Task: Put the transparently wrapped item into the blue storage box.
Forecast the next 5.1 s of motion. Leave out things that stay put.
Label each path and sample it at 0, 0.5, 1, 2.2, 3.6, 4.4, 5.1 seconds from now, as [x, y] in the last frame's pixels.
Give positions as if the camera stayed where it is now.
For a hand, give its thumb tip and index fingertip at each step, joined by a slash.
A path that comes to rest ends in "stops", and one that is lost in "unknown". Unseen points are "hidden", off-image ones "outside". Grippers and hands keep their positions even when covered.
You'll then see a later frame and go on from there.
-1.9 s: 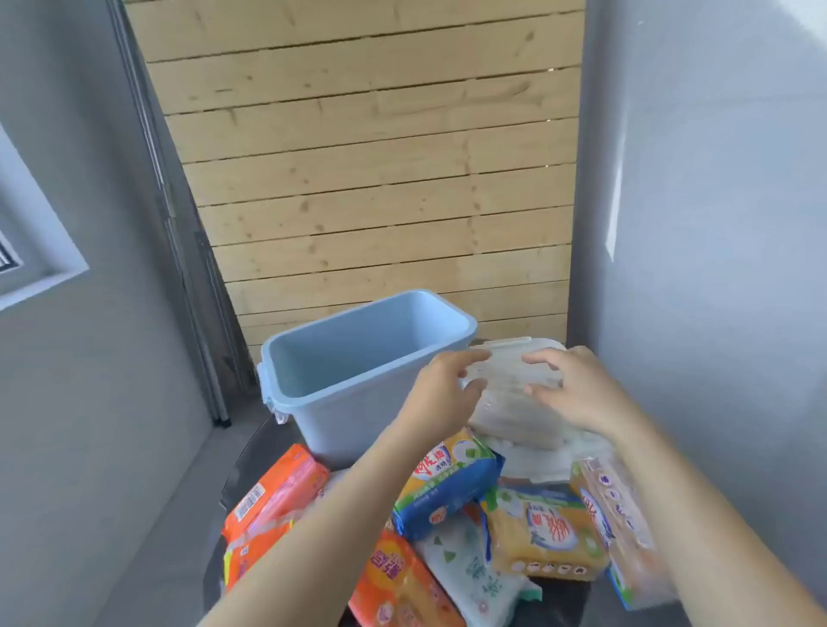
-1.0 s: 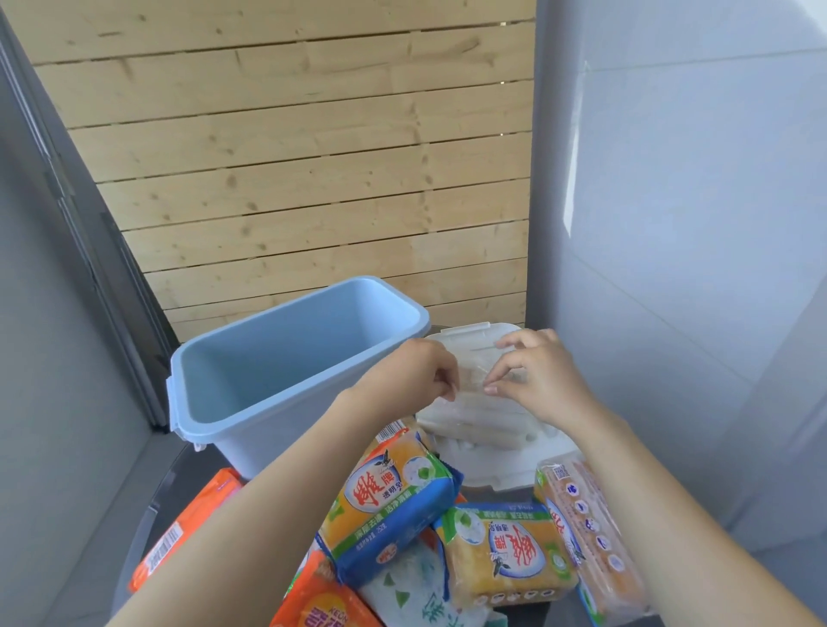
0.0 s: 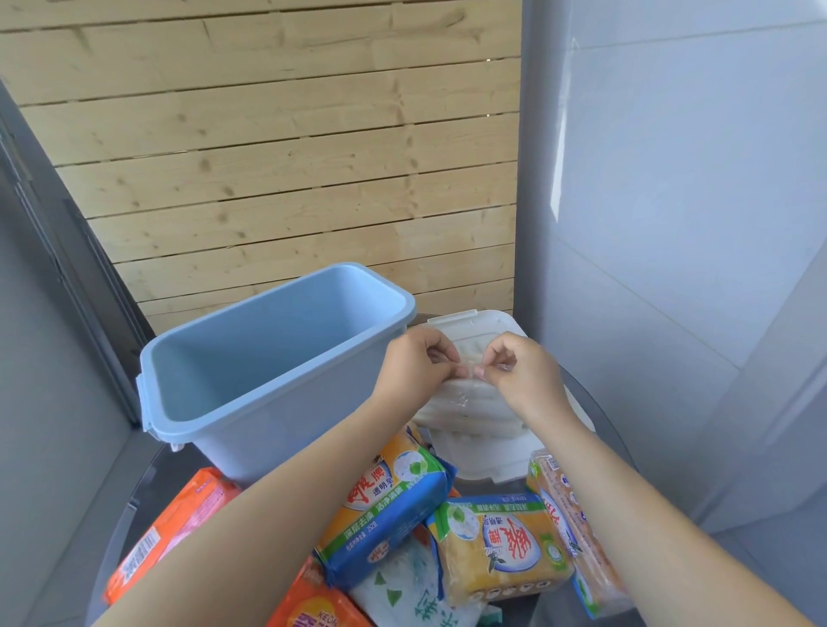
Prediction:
white item in clear wrap: [468, 403] [475, 400] [493, 375] [262, 375] [265, 392] [237, 381] [237, 381]
left hand: [466, 370]/[456, 365] [465, 397]/[459, 370] [487, 353]/[480, 338] [252, 362]/[241, 350] [236, 388]/[224, 374] [217, 338]/[223, 341] [383, 548]/[378, 449]
right hand: [476, 369]/[484, 365] [476, 391]/[473, 376] [506, 359]/[499, 341] [278, 352]/[258, 343] [294, 365]/[275, 360] [279, 327]/[276, 318] [401, 484]/[377, 444]

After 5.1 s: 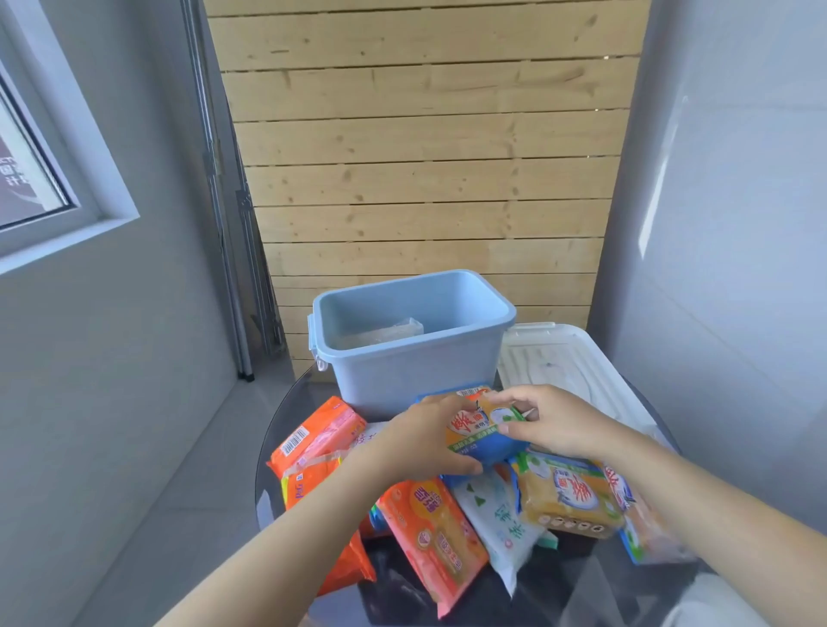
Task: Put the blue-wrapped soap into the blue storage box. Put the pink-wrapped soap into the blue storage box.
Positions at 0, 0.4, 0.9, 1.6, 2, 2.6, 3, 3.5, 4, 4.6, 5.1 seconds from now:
yellow soap in blue wrapper: [478, 429] [467, 368] [407, 297] [397, 351] [393, 360] hidden hidden hidden hidden hidden hidden
orange and pink wrapped soap: [317, 437] [317, 437] [317, 437] [317, 437] [317, 437] [317, 437] [317, 437] [337, 434] [325, 424] [374, 335] [396, 345]
left hand: [480, 462]/[479, 399] [460, 395]/[460, 322] [403, 313]/[403, 265] [387, 303]/[386, 318] [386, 303]/[384, 321] [386, 300]/[383, 322] [366, 292]/[380, 293] [339, 411]/[325, 391] [331, 427]/[322, 391] [378, 346]/[376, 297] [395, 319]/[397, 314]
right hand: [495, 425]/[478, 396] [493, 356]/[488, 328] [426, 280]/[429, 266] [409, 334]/[411, 334] [410, 345]/[404, 348] [406, 292]/[402, 334] [413, 275]/[401, 300] [379, 360]/[366, 370] [353, 399]/[345, 405] [377, 315]/[368, 327] [399, 317]/[406, 317]

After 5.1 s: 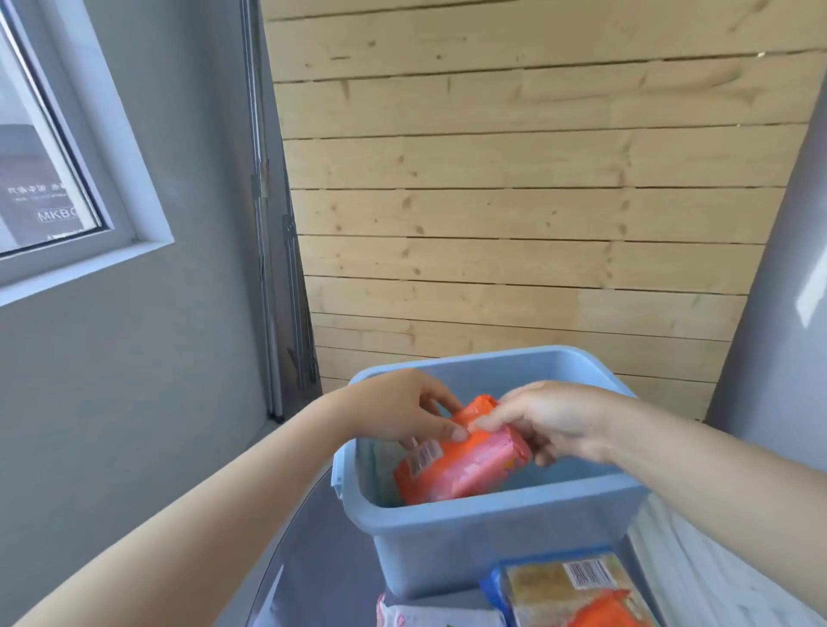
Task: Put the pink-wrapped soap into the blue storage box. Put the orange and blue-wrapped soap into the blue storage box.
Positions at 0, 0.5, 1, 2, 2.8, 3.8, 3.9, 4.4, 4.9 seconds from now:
orange and pink wrapped soap: [461, 458] [440, 489] [435, 493] hidden hidden hidden hidden hidden hidden
left hand: [469, 435]/[469, 418] [460, 461]/[452, 450] [458, 460]/[445, 459] outside outside outside outside outside/[464, 617] outside/[534, 517]
right hand: [475, 431]/[487, 435] [472, 470]/[471, 472] [479, 422]/[481, 465] outside outside outside/[510, 570] outside/[508, 570] outside outside/[599, 580]

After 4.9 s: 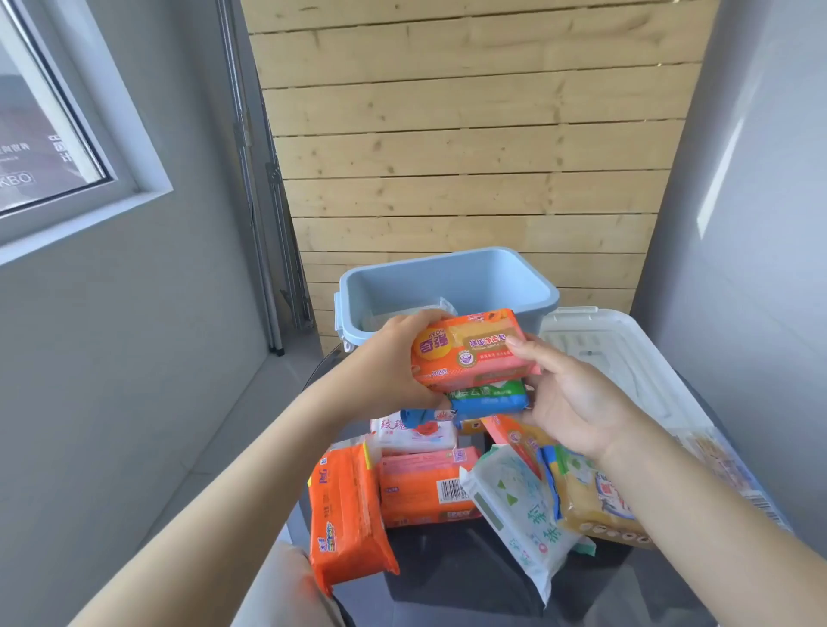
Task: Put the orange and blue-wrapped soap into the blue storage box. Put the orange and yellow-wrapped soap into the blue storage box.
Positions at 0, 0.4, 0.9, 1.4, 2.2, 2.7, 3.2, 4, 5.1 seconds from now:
orange wrapped soap with yellow logo: [470, 349] [505, 258] [479, 241] [470, 278] [469, 295] [478, 313] [481, 323] [478, 321] [475, 310]
pale soap in blue-edged wrapper: [476, 399] [504, 304] [488, 267] [484, 299] [482, 318] [490, 326] [489, 335] hidden hidden
left hand: [451, 404]/[452, 311] [500, 283]/[472, 214] [462, 242]/[464, 241] [446, 271]/[452, 277] [449, 290]/[443, 317] [457, 304]/[457, 313] [456, 287]/[468, 316] [459, 286]/[467, 320] [512, 392]/[493, 391]
right hand: [505, 344]/[483, 333] [534, 255]/[521, 253] [489, 219]/[489, 220] [472, 251]/[478, 239] [485, 279]/[501, 287] [495, 312]/[473, 298] [506, 323]/[484, 304] [508, 321]/[487, 305] [527, 426]/[532, 401]

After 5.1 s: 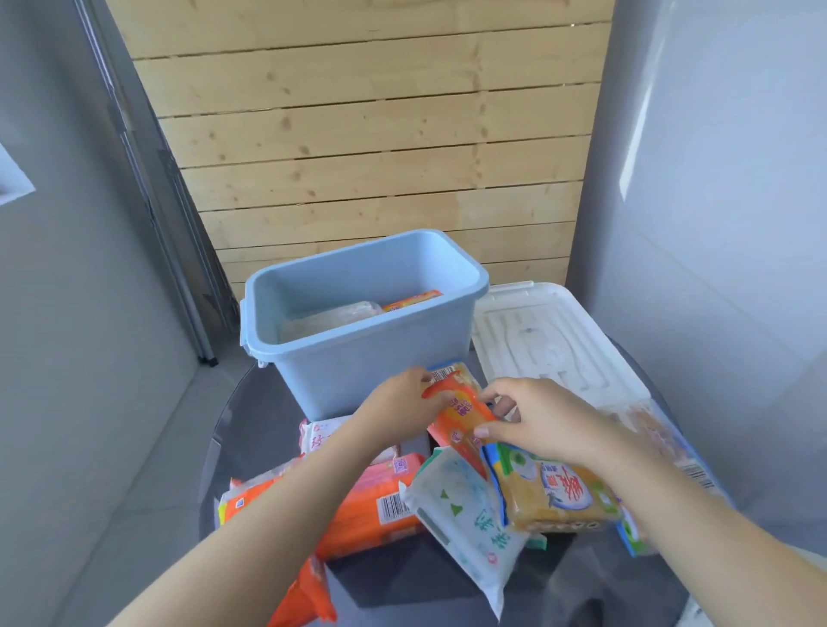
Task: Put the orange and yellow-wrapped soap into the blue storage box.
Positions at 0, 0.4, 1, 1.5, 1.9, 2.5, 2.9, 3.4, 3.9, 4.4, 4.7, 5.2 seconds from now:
orange wrapped soap with yellow logo: [460, 416] [463, 416] [429, 390] [404, 427] [434, 434] [426, 295] [447, 288] hidden hidden hidden hidden hidden
yellow soap in blue-green edged wrapper: [553, 489] [552, 486] [501, 439] [454, 410] [438, 392] [417, 241] [416, 264] [413, 304] [419, 313] [419, 317] [422, 325] [422, 324]
left hand: [450, 389]/[432, 388] [471, 397]/[444, 407] [421, 365]/[411, 369] [440, 371]/[442, 393] [412, 370]/[423, 378] [391, 212]/[404, 228] [393, 264]/[402, 281] [403, 308]/[395, 325] [415, 315]/[377, 321] [405, 303]/[395, 324] [406, 311]/[393, 329] [410, 311]/[398, 328]
right hand: [466, 427]/[471, 397] [532, 518]/[498, 440] [483, 462]/[479, 409] [429, 439]/[431, 338] [456, 372]/[455, 318] [458, 204]/[433, 241] [416, 222]/[434, 243] [432, 284]/[427, 303] [428, 309]/[424, 299] [418, 306]/[416, 310] [419, 312]/[417, 317] [415, 319]/[412, 319]

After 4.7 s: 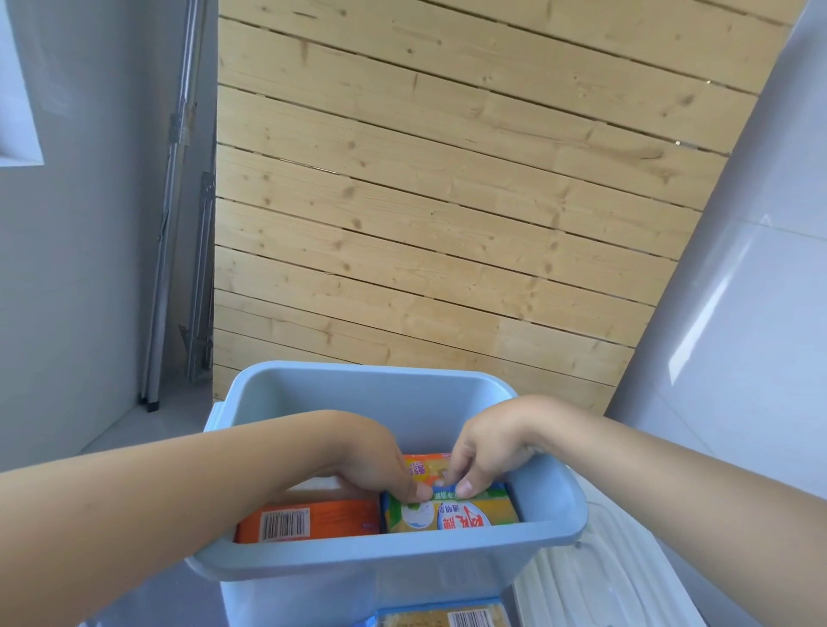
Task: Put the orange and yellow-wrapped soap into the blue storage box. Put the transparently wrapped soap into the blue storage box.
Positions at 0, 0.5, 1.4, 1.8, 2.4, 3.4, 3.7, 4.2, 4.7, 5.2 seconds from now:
tan soap pack in transparent wrapper: hidden hidden hidden hidden hidden hidden hidden hidden [572, 493] [498, 430]
left hand: [437, 486]/[404, 495] [440, 484]/[412, 495] [436, 487]/[401, 494] [435, 487]/[404, 496] [447, 453]/[420, 473] outside outside outside/[650, 617] [455, 403]/[439, 315] [435, 443]/[425, 381]
right hand: [452, 489]/[441, 485] [447, 502]/[436, 491] [439, 506]/[437, 494] [438, 505]/[449, 494] [450, 475]/[437, 463] outside outside outside [506, 426]/[485, 332] [480, 431]/[452, 369]

